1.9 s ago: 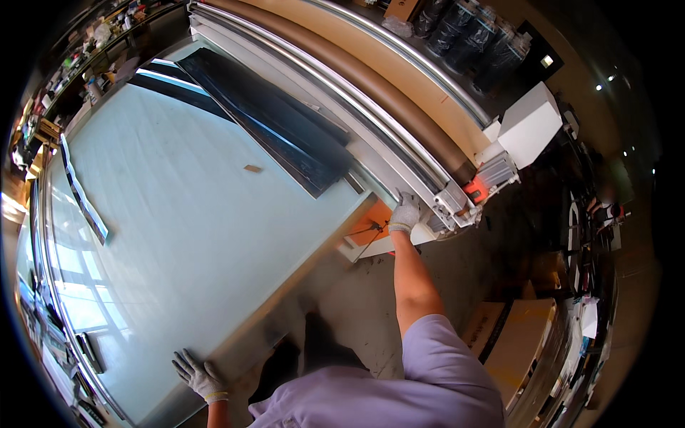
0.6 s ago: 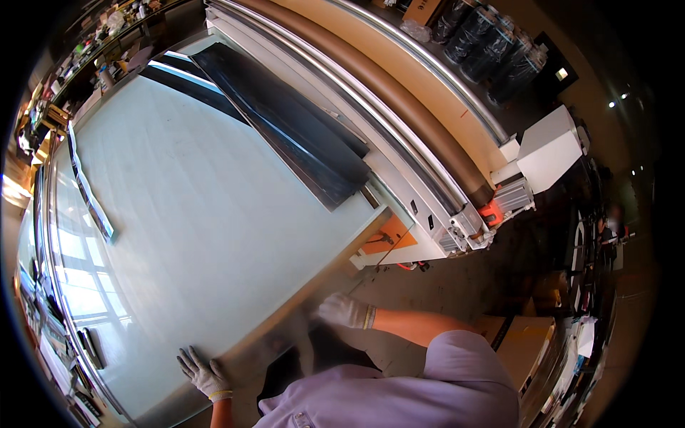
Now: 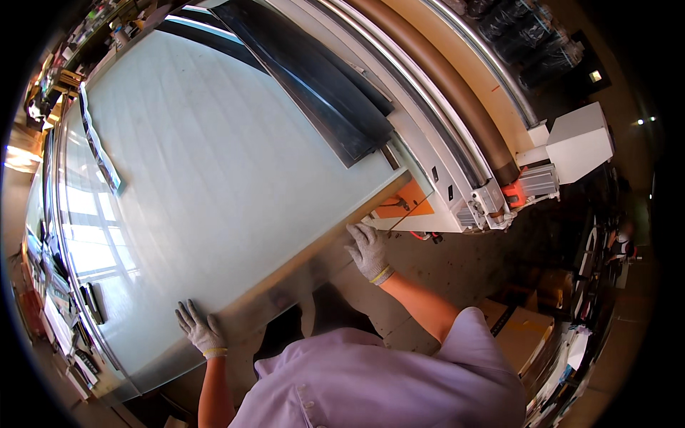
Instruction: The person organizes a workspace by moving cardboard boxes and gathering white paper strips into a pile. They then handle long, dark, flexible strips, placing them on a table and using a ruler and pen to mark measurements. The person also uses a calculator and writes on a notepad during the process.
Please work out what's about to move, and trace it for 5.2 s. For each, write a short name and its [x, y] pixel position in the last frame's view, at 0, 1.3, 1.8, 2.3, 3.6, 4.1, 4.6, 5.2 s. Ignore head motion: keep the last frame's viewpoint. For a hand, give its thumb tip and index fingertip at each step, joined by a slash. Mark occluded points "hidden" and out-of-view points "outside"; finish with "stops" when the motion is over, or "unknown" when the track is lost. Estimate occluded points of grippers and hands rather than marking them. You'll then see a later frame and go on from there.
wide dark film sheets: [310, 77] [314, 76] [294, 76] [287, 76] [171, 171] [160, 170] [165, 173] [154, 195]
dark film strip with blue-white edge: [217, 42] [217, 42] [217, 42] [217, 42] [219, 72] [227, 55] stops
dark film strip with blue-white edge: [203, 18] [203, 18] [203, 18] [203, 18] [203, 18] [253, 40] stops
narrow wavy blue-edged film strip: [94, 141] [94, 141] [94, 141] [94, 141] [94, 141] [94, 141] [94, 141] [80, 163]
left hand: [209, 315]/[187, 300] [212, 314]/[189, 300] [213, 315]/[191, 302] [214, 317]/[191, 304] [225, 289]/[198, 271] [224, 285]/[199, 270] [170, 253]/[151, 246] [116, 224]/[104, 221]
right hand: [346, 246]/[349, 231] [399, 144]/[407, 142] [372, 116]/[379, 113] [353, 110]/[354, 105] [272, 135]/[285, 112] [312, 98]/[316, 83] [243, 207]/[241, 183] [231, 256]/[230, 229]

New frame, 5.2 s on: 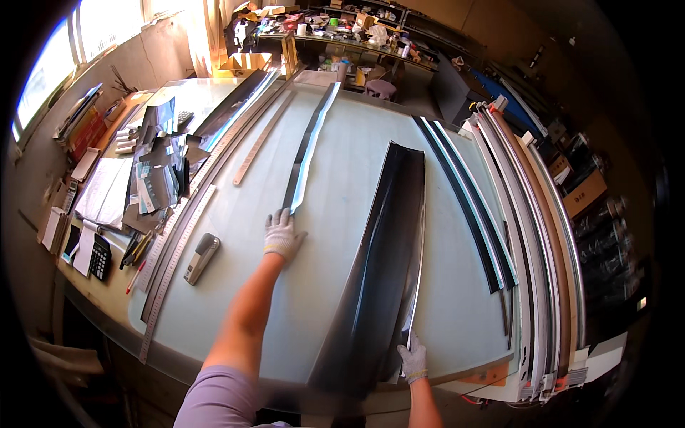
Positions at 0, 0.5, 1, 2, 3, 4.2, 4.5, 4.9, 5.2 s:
wide dark film sheets: [383, 262] [336, 240] [331, 235] stops
narrow wavy blue-edged film strip: [308, 147] [268, 171] stops
red and white pen: [135, 277] [135, 277] [135, 277] [135, 277] [135, 277] [168, 328] [160, 353] [164, 376] [156, 367]
steel ruler: [171, 273] [171, 273] [171, 273] [171, 273] [171, 273] [171, 273] [173, 287] [188, 306] [184, 304]
left hand: [304, 235]/[290, 216] [232, 279]/[224, 264] [251, 337]/[249, 341] [335, 391]/[332, 373] [213, 352]/[204, 340] [95, 292]/[96, 294] [75, 276]/[74, 277] stops
right hand: [399, 349]/[410, 330] [349, 313]/[361, 296] [447, 330]/[449, 335] [495, 271]/[495, 266] [388, 367]/[397, 356] [174, 341]/[180, 335] [181, 360]/[186, 357] [195, 378]/[201, 382] [194, 374]/[194, 380]

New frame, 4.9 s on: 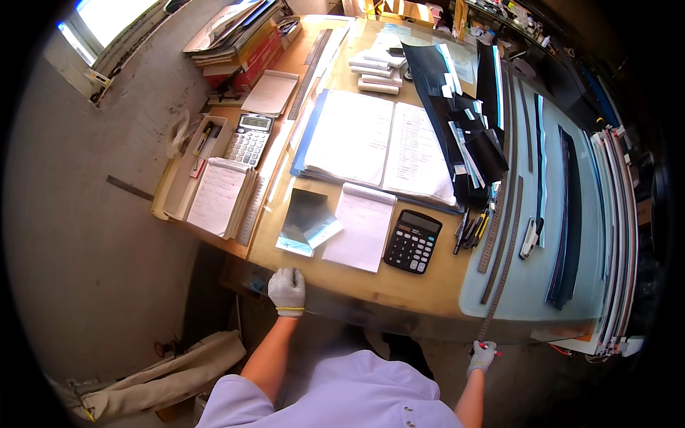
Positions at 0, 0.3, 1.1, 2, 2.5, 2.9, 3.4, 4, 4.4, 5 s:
red and white pen: [489, 349] [487, 344] [520, 325] [450, 306] [449, 305] [451, 306] [451, 277] [439, 243] [418, 255] [429, 267]
steel ruler: [502, 278] [505, 277] [545, 259] [375, 305] [376, 305] [380, 305] [410, 299] [404, 300] stops
left hand: [298, 270]/[294, 272] [299, 271]/[296, 272] [300, 272]/[297, 273] [305, 277]/[301, 278] [306, 279]/[302, 277] [314, 281]/[314, 267] [310, 287]/[308, 286] [313, 284]/[310, 284] [313, 285]/[309, 287] [318, 283]/[310, 286]
right hand: [473, 342]/[482, 344] [478, 338]/[484, 343] [514, 317]/[516, 318] [436, 315]/[442, 319] [436, 315]/[442, 319] [436, 314]/[442, 318] [411, 296]/[433, 278] [415, 264]/[428, 239] [407, 261]/[410, 249] [417, 267]/[417, 261]

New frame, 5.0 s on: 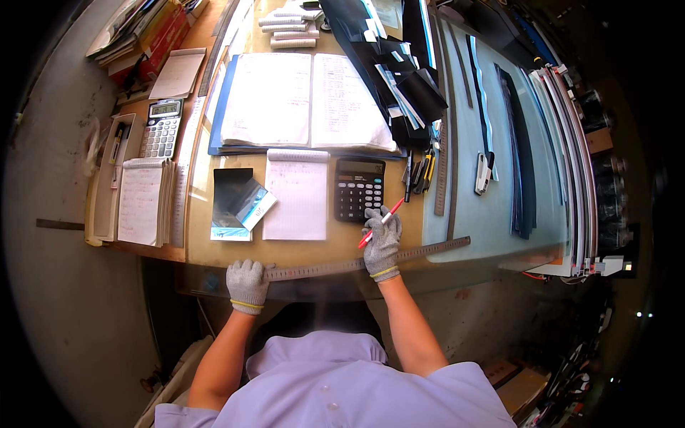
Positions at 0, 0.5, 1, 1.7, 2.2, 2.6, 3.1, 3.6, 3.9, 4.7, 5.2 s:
red and white pen: [382, 223] [358, 205] [383, 197] [388, 195] [391, 196] [391, 198] [391, 196] [391, 197] [390, 196] [390, 197] [402, 193]
right hand: [368, 225]/[367, 219] [350, 217]/[349, 211] [372, 206]/[373, 194] [376, 201]/[374, 195] [378, 203]/[377, 196] [372, 204]/[378, 199] [373, 203]/[378, 197] [372, 203]/[377, 198] [372, 204]/[377, 197] [375, 204]/[376, 194] [377, 200]/[386, 191]

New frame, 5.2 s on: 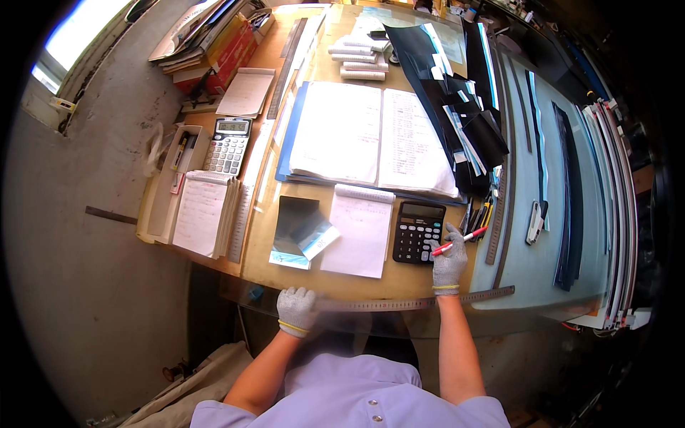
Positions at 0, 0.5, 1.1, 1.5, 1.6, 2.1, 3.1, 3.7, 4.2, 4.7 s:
red and white pen: [459, 240] [443, 256] [414, 247] [434, 267] [433, 266] [428, 257] [474, 294] stops
right hand: [435, 244]/[444, 236] [425, 262]/[435, 250] [402, 260]/[404, 251] [419, 273]/[422, 266] [418, 273]/[420, 265] [416, 266]/[419, 258] [462, 296]/[467, 291] stops

